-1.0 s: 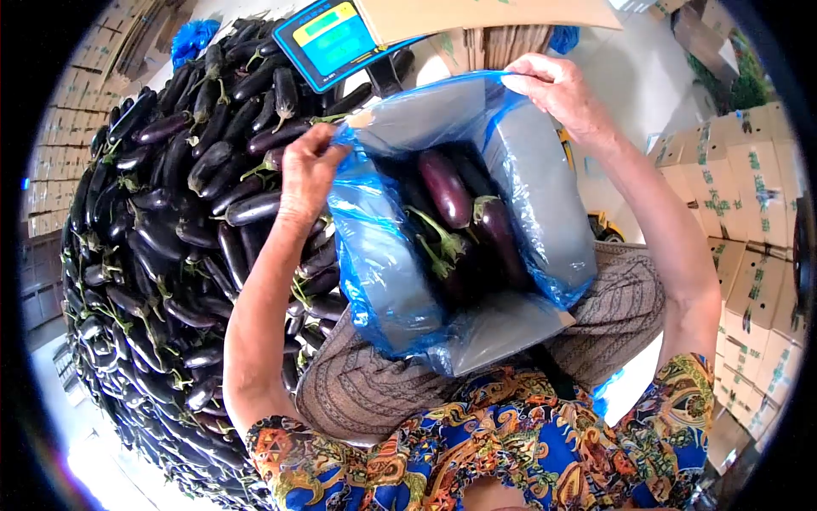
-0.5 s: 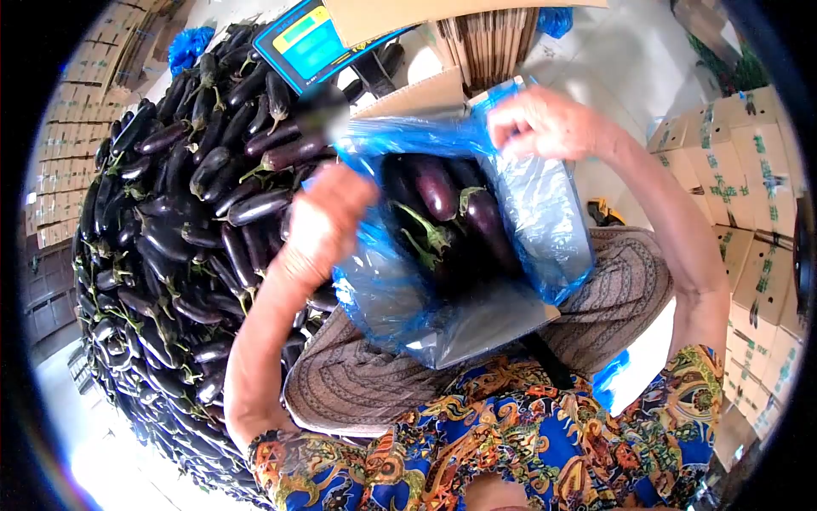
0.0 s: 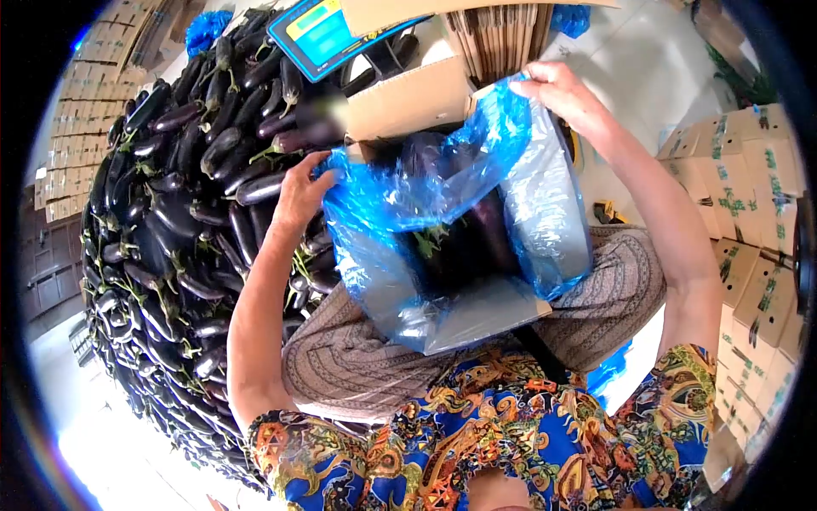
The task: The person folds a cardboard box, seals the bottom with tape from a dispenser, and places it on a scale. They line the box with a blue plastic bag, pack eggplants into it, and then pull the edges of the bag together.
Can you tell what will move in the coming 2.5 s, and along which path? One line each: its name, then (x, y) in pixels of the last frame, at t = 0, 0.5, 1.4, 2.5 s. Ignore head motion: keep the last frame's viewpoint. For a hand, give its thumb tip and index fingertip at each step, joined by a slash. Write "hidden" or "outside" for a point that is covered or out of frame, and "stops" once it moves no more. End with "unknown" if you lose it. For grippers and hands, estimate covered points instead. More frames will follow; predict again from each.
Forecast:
blue plastic liner bag: (453, 217) (445, 262) (463, 268) (483, 268)
left hand: (336, 173)/(331, 157) (387, 246)/(386, 242) (400, 327)/(391, 313) (404, 342)/(373, 295)
right hand: (513, 84)/(518, 93) (500, 254)/(507, 242) (566, 262)/(578, 229) (588, 248)/(574, 226)

